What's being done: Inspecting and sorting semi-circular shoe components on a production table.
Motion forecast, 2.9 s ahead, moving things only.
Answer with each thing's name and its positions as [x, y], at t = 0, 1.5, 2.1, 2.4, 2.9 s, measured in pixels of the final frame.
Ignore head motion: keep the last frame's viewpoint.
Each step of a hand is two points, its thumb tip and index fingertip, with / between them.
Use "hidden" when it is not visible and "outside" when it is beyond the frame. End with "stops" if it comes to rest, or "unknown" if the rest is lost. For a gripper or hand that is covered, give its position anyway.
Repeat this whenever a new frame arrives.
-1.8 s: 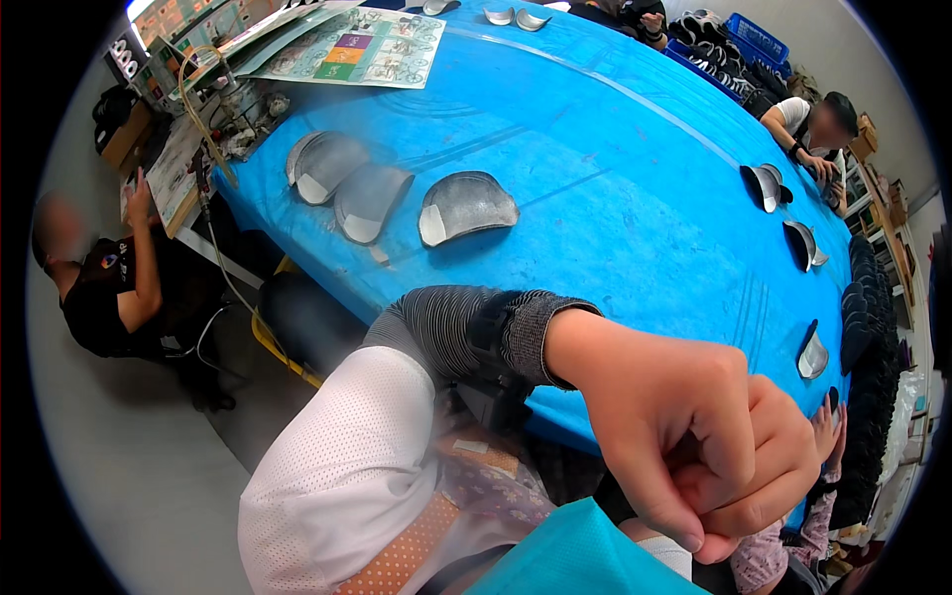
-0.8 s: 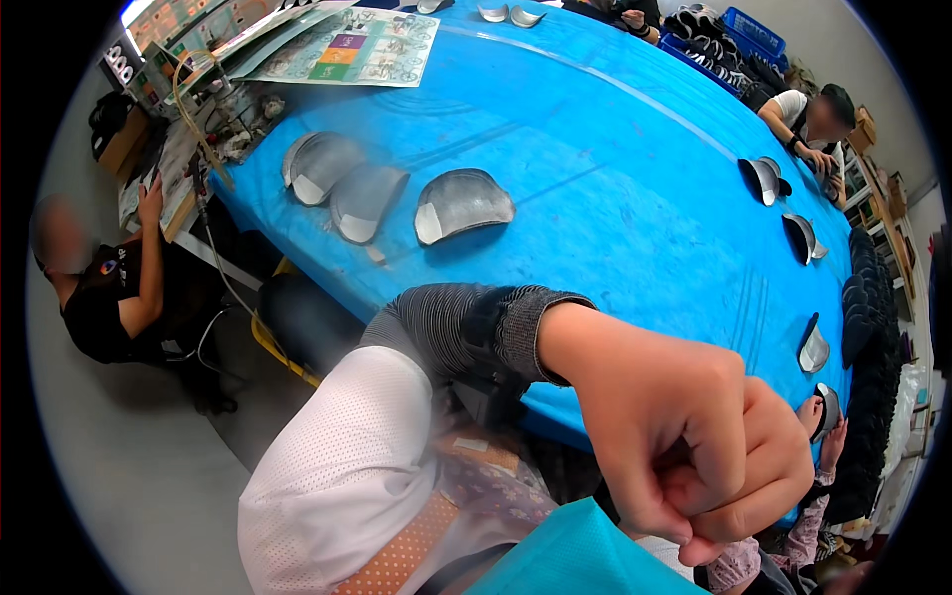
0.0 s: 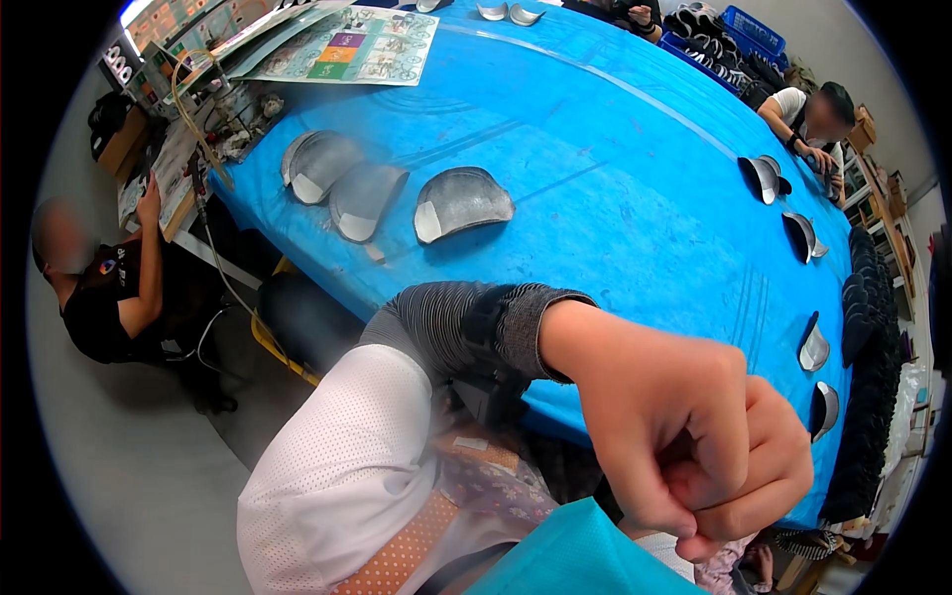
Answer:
right hand: [690, 534]/[705, 502] [705, 535]/[690, 499] [704, 516]/[707, 493] [687, 526]/[688, 494] [686, 539]/[708, 513]

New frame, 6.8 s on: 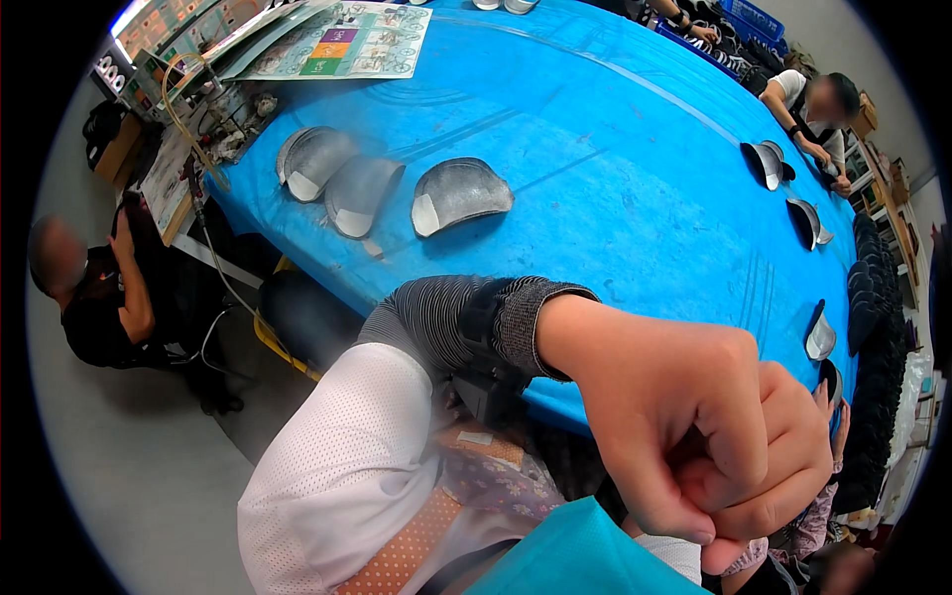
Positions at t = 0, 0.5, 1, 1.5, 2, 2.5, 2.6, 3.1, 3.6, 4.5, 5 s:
right hand: [722, 546]/[719, 493] [716, 551]/[718, 503] [720, 550]/[720, 497] [730, 552]/[717, 484] [733, 552]/[721, 476] [732, 559]/[713, 490] [745, 554]/[719, 491] [742, 555]/[715, 489] [744, 550]/[717, 477] [753, 547]/[718, 482] [755, 547]/[723, 477]

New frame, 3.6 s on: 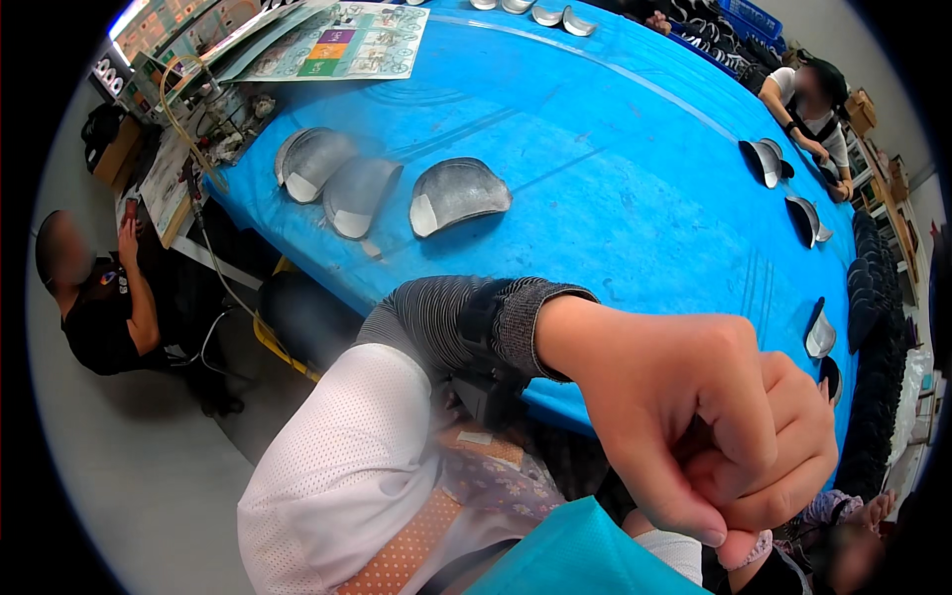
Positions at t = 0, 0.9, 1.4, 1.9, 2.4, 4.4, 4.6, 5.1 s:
left hand: [725, 524]/[679, 446] [730, 513]/[685, 440] stops
right hand: [741, 552]/[715, 478] [751, 549]/[715, 482] [752, 550]/[721, 478] [756, 549]/[721, 476] [748, 548]/[723, 475] [748, 539]/[725, 471] [744, 534]/[726, 474] [726, 536]/[739, 496]

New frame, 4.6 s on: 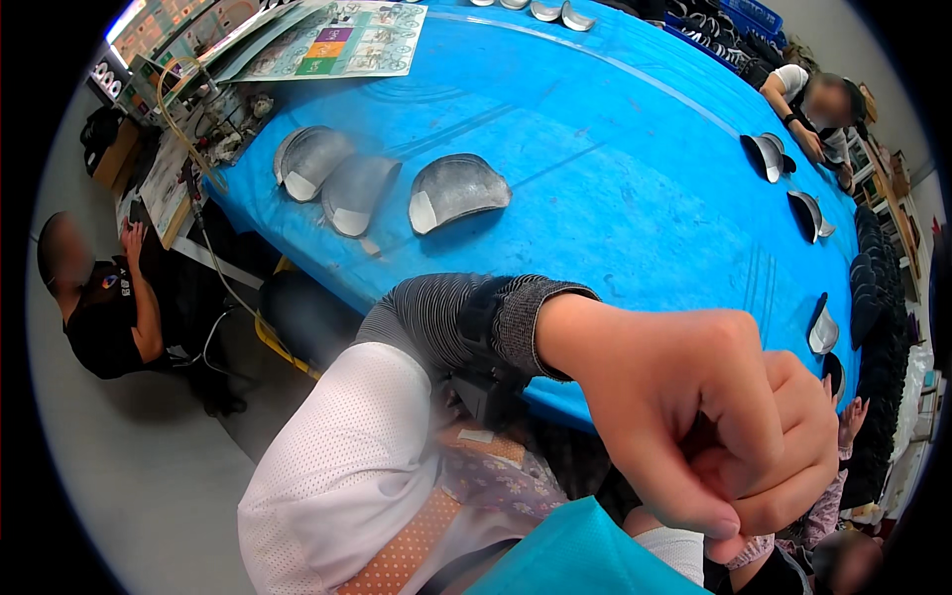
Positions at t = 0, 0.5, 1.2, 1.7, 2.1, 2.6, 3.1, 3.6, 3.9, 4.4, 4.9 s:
left hand: [727, 522]/[678, 455] [732, 518]/[682, 460] [722, 523]/[672, 466] [724, 529]/[675, 461] [725, 523]/[676, 457] [731, 517]/[671, 455] [721, 532]/[676, 480] [725, 520]/[673, 448] [725, 524]/[673, 450] [726, 521]/[673, 455] [729, 518]/[679, 449]
right hand: [740, 545]/[724, 480] [723, 544]/[737, 503] [731, 550]/[712, 490] [719, 539]/[700, 493] [738, 549]/[714, 488] [752, 538]/[717, 479] [734, 549]/[705, 468] [739, 551]/[729, 507] [735, 536]/[717, 474] [729, 531]/[710, 474] [715, 547]/[717, 476]

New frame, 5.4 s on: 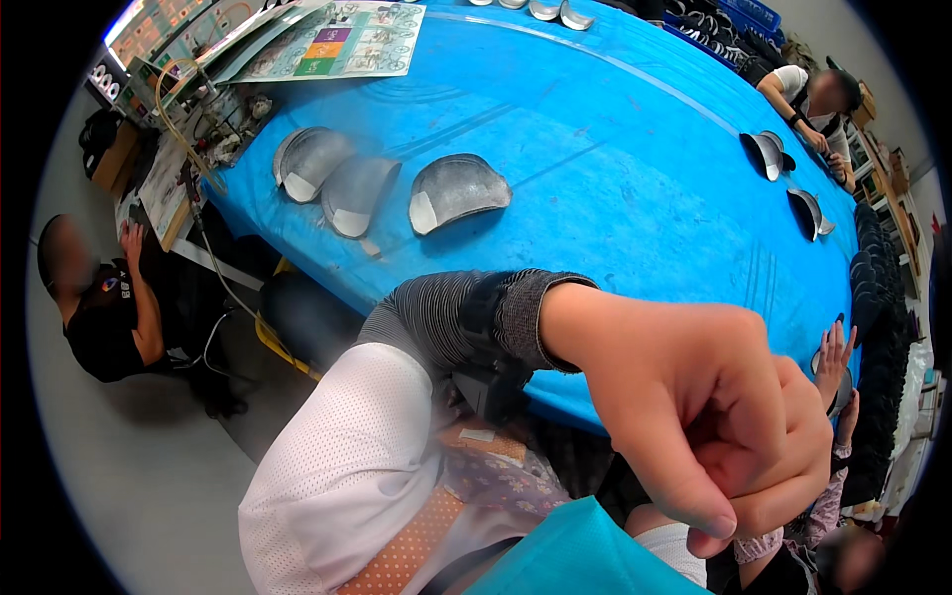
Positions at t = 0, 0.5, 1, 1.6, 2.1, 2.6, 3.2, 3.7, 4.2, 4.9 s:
left hand: [709, 541]/[674, 467] [698, 561]/[662, 484] [690, 552]/[667, 477] [695, 541]/[662, 472] [688, 552]/[664, 487] [685, 552]/[661, 483] [685, 553]/[671, 480] [693, 554]/[671, 490] [688, 554]/[667, 484] [703, 547]/[679, 484]
right hand: [686, 546]/[683, 475] [691, 551]/[699, 468] [701, 551]/[701, 473] [704, 555]/[703, 521] [677, 543]/[688, 492] [691, 546]/[690, 491] [660, 554]/[674, 474] [687, 542]/[680, 472] [678, 556]/[686, 481] [684, 550]/[687, 476]

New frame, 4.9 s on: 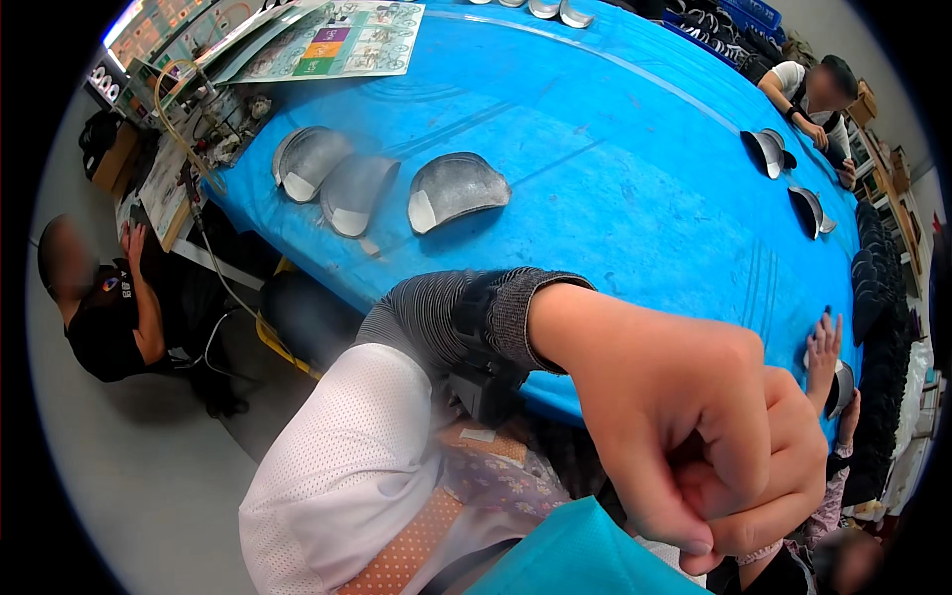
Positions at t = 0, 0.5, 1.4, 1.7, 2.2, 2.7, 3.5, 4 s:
left hand: [698, 555]/[675, 490] [696, 537]/[661, 470] [691, 556]/[665, 501] [689, 555]/[664, 491] [702, 541]/[671, 477] [702, 529]/[667, 473] [689, 549]/[658, 493] [701, 551]/[670, 486]
right hand: [679, 557]/[685, 481] [697, 557]/[705, 518] [708, 543]/[711, 499] [713, 540]/[712, 490] [714, 549]/[710, 491] [715, 536]/[705, 464] [709, 546]/[705, 512] [718, 551]/[705, 497]

